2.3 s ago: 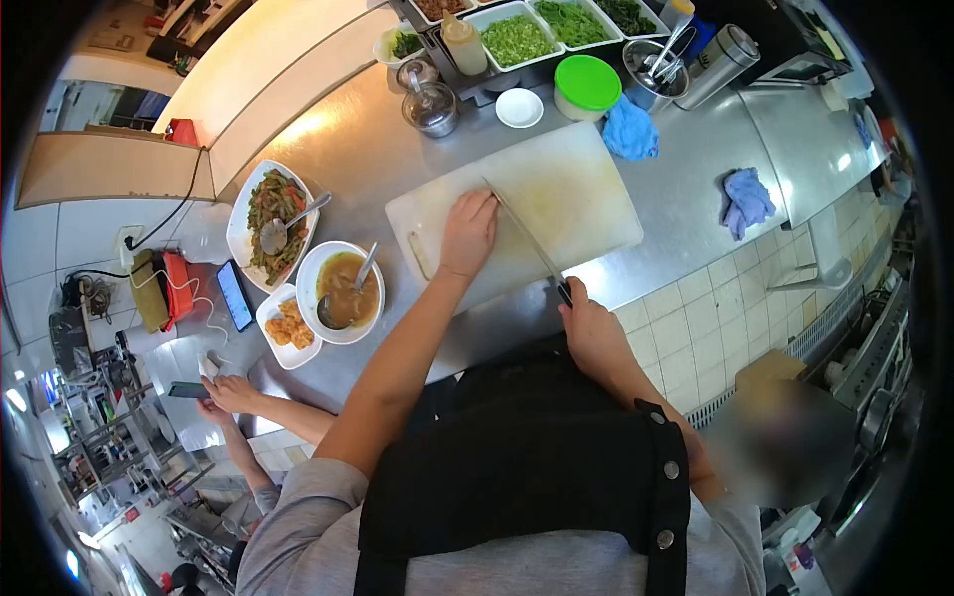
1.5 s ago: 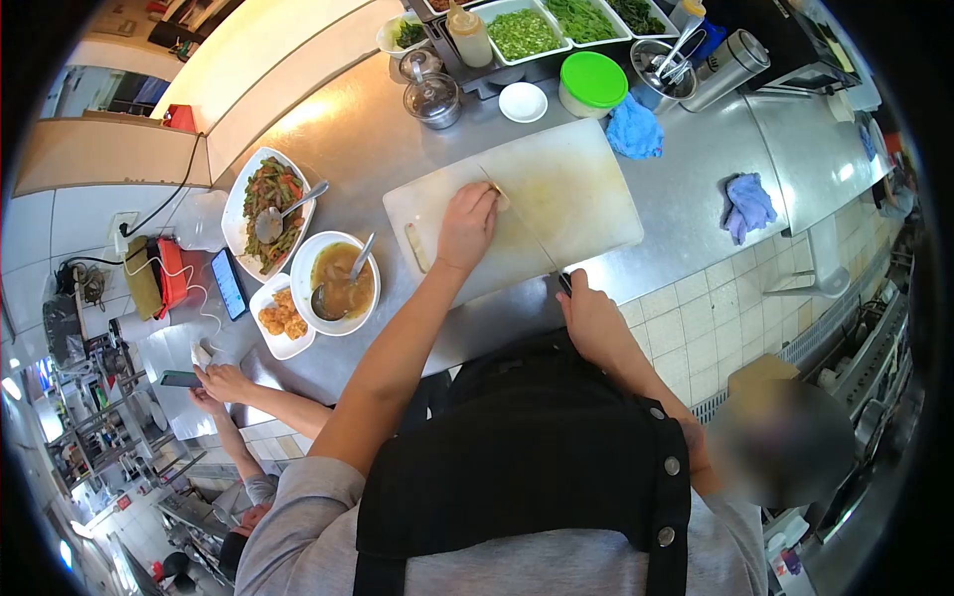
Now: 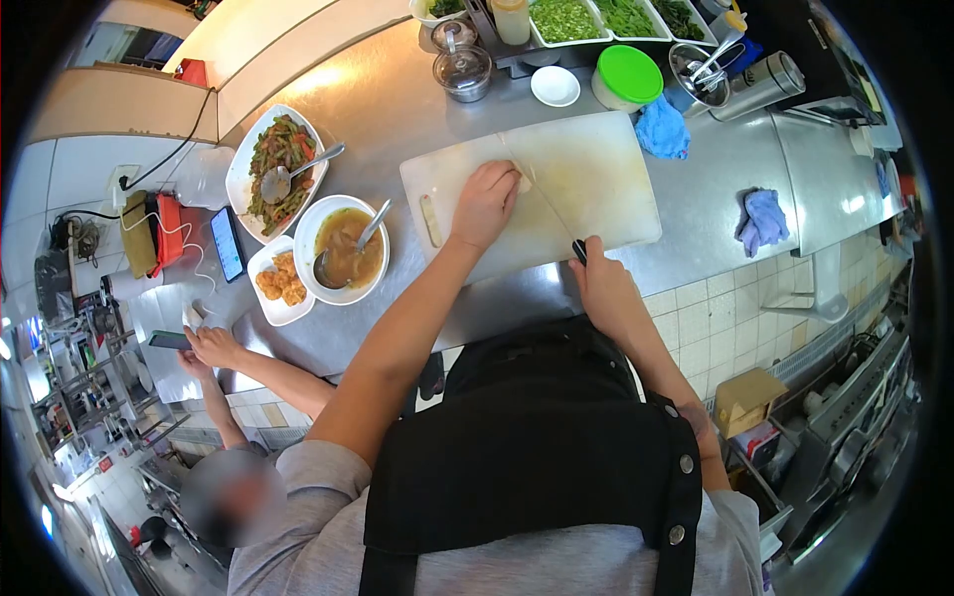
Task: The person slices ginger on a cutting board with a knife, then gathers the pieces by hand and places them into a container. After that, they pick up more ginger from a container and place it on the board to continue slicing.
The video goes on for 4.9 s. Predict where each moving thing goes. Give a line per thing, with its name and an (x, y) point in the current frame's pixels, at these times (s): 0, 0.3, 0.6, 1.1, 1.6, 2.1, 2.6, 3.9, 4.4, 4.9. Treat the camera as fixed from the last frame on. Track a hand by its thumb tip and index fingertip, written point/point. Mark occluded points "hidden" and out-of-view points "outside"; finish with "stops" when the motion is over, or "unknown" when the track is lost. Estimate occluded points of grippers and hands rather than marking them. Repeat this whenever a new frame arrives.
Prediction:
black-handled kitchen knife: (553, 210) (548, 211) (539, 193) (547, 207) (545, 197) (541, 199) (542, 201) (530, 188) (543, 204) (536, 186)
right hand: (574, 262)/(591, 257) (574, 272)/(590, 267) (566, 245)/(582, 239) (573, 267)/(589, 261) (568, 250)/(586, 245) (562, 251)/(578, 245) (569, 260)/(587, 255) (556, 239)/(572, 232) (575, 264)/(591, 259) (563, 238)/(579, 232)

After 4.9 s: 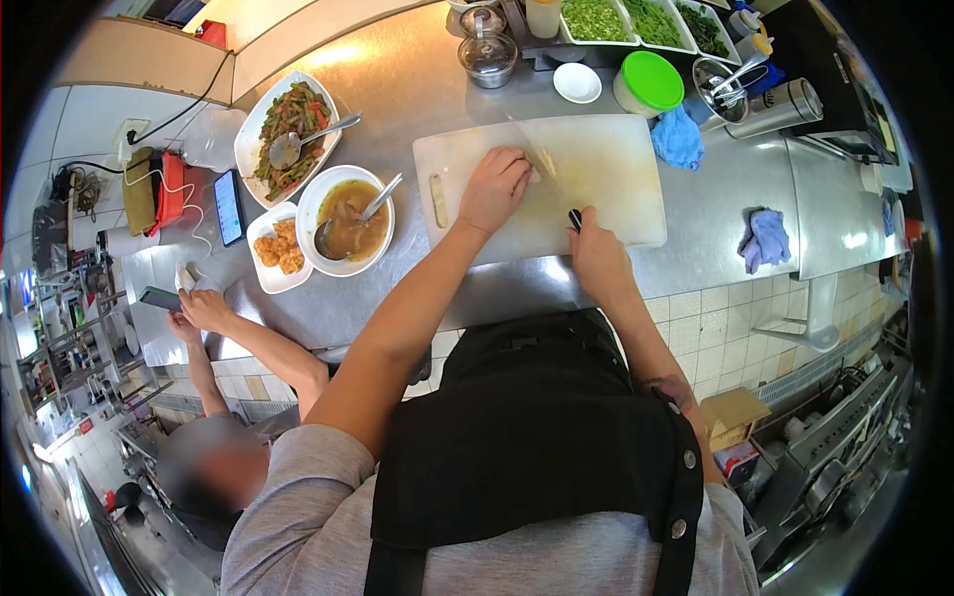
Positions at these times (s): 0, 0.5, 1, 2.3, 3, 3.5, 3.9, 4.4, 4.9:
black-handled kitchen knife: (549, 177) (551, 192) (552, 189) (553, 200) (545, 183) (565, 202) (657, 228) (695, 240) (696, 250)
white plastic cutting board: (541, 188) (541, 188) (541, 188) (541, 188) (541, 188) (551, 195) (631, 227) (665, 235) (665, 235)
pale yellow ginger slices: (532, 174) (533, 175) (534, 175) (531, 175) (512, 168) (598, 198) (598, 198) (598, 198) (607, 210)
left hand: (528, 174)/(527, 168) (529, 172)/(528, 167) (528, 174)/(527, 168) (523, 172)/(524, 167) (518, 167)/(518, 159) (457, 139)/(455, 128) (573, 157)/(570, 144) (663, 205)/(673, 194) (671, 225)/(686, 221)
right hand: (570, 231)/(586, 227) (574, 250)/(590, 247) (576, 249)/(593, 246) (580, 261)/(596, 260) (566, 237)/(582, 233) (579, 265)/(595, 266) (662, 288)/(674, 286) (698, 292)/(707, 289) (699, 312)/(707, 315)

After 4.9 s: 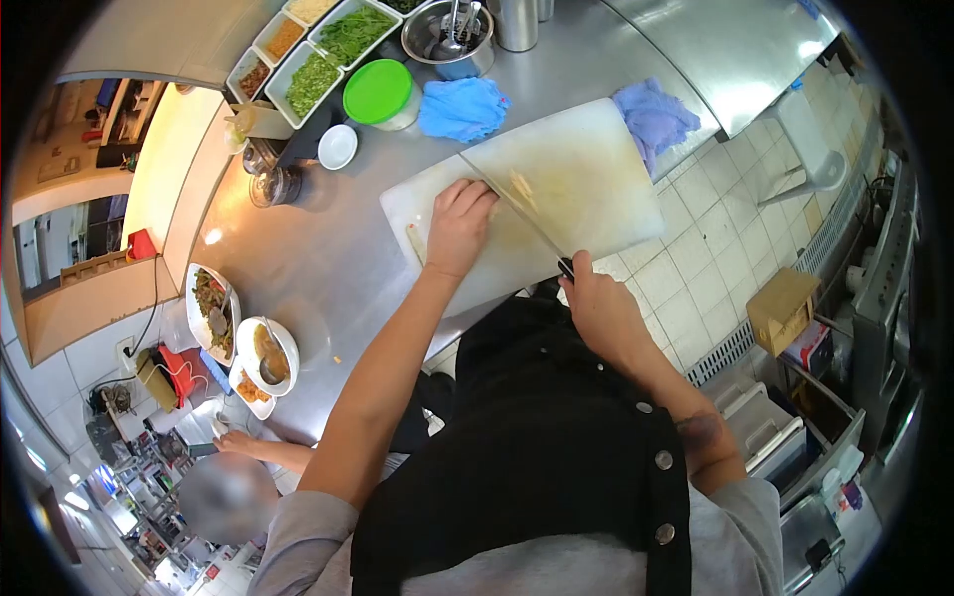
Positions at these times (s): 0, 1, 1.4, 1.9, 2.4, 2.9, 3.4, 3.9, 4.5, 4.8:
black-handled kitchen knife: (520, 218) (511, 201) (526, 215) (508, 200) (524, 215) (526, 217) (521, 205) (521, 213) stops
pale yellow ginger slices: (493, 203) (498, 201) (504, 196) (510, 196) stops
right hand: (564, 282)/(582, 276) (543, 245)/(559, 236) (566, 273)/(586, 265) (550, 255)/(568, 248) (568, 271)/(588, 266) (571, 281)/(590, 272) (560, 258)/(580, 253) (562, 268)/(578, 261) (568, 270)/(589, 264) (564, 273)/(583, 267)

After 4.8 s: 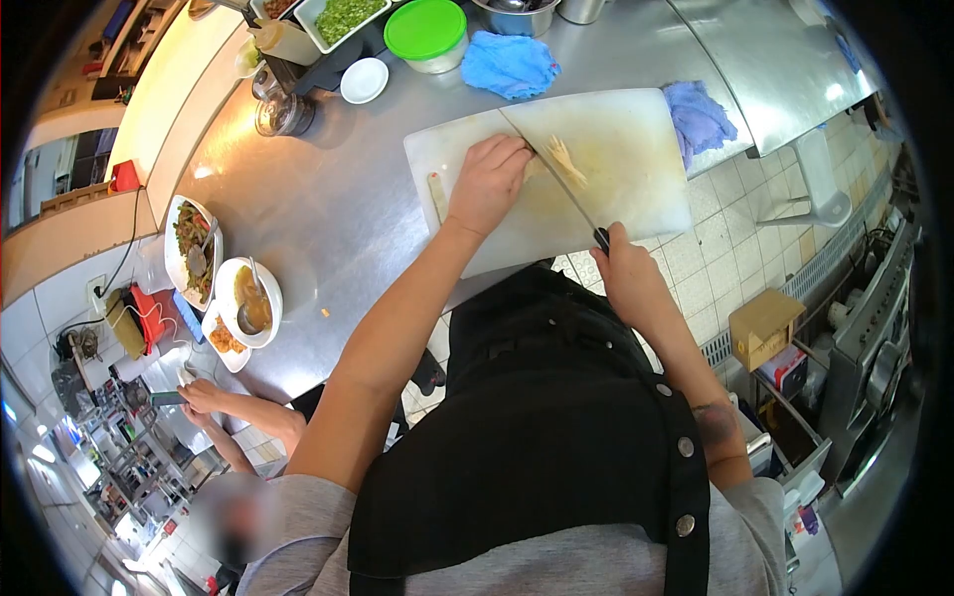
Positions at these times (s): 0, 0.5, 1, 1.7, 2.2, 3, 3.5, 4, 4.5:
black-handled kitchen knife: (558, 182) (557, 178) (537, 155) (556, 180) (549, 166) (546, 169) (565, 193) (540, 161) (558, 186)
right hand: (595, 250)/(613, 247) (596, 239)/(616, 235) (576, 219)/(594, 214) (590, 242)/(608, 238) (589, 225)/(608, 220) (584, 228)/(603, 222) (605, 261)/(624, 259) (571, 215)/(589, 210) (595, 254)/(615, 251)

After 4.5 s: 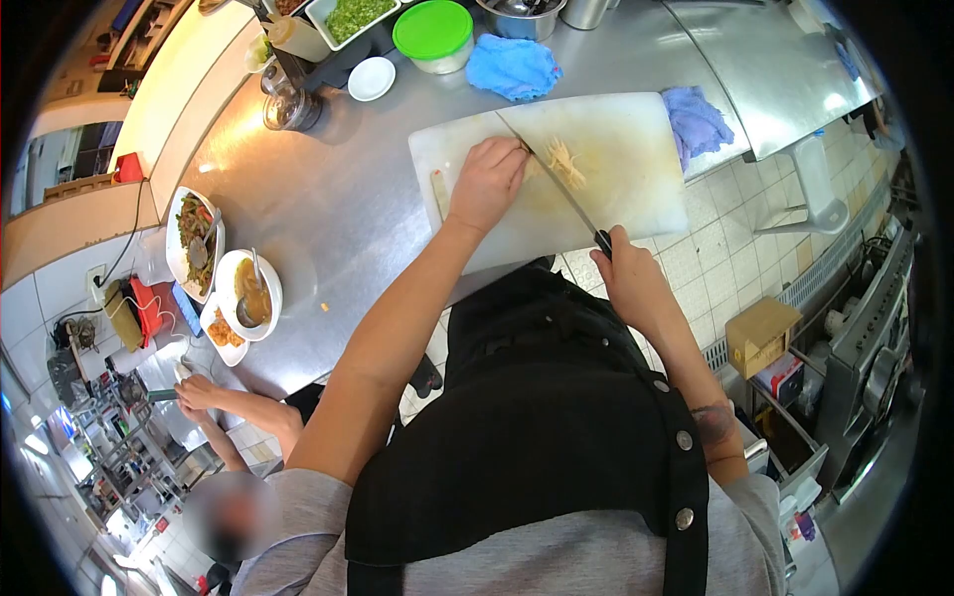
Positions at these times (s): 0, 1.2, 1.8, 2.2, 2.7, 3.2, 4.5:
black-handled kitchen knife: (558, 185) (560, 190) (542, 166) (560, 189) (532, 155) (558, 189) (554, 181)
left hand: (523, 163)/(524, 156) (515, 168)/(524, 156) (517, 169)/(523, 156) (517, 171)/(524, 158) (517, 168)/(525, 157) (518, 171)/(527, 160) (518, 225)/(528, 209)
right hand: (593, 252)/(613, 249) (600, 262)/(620, 259) (577, 222)/(596, 219) (598, 258)/(619, 256) (563, 208)/(581, 204) (597, 257)/(617, 255) (588, 243)/(604, 239)

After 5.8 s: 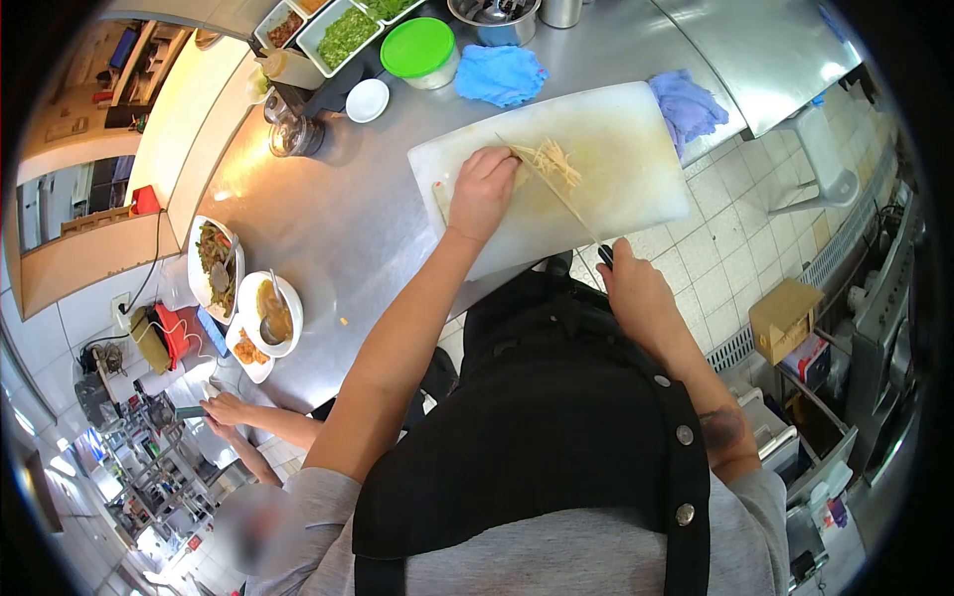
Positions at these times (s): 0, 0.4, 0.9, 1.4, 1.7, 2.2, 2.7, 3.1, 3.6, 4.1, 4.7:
black-handled kitchen knife: (558, 200) (526, 160) (547, 186) (534, 160) (546, 187) (524, 161) (545, 187) (534, 174) (544, 186) (519, 159) (549, 192)
right hand: (600, 267)/(620, 263) (567, 212)/(585, 206) (589, 248)/(608, 244) (571, 212)/(591, 206) (588, 248)/(608, 245) (563, 215)/(582, 210) (587, 247)/(608, 244) (573, 229)/(591, 224) (587, 244)/(606, 241) (553, 210)/(571, 205) (591, 256)/(612, 253)

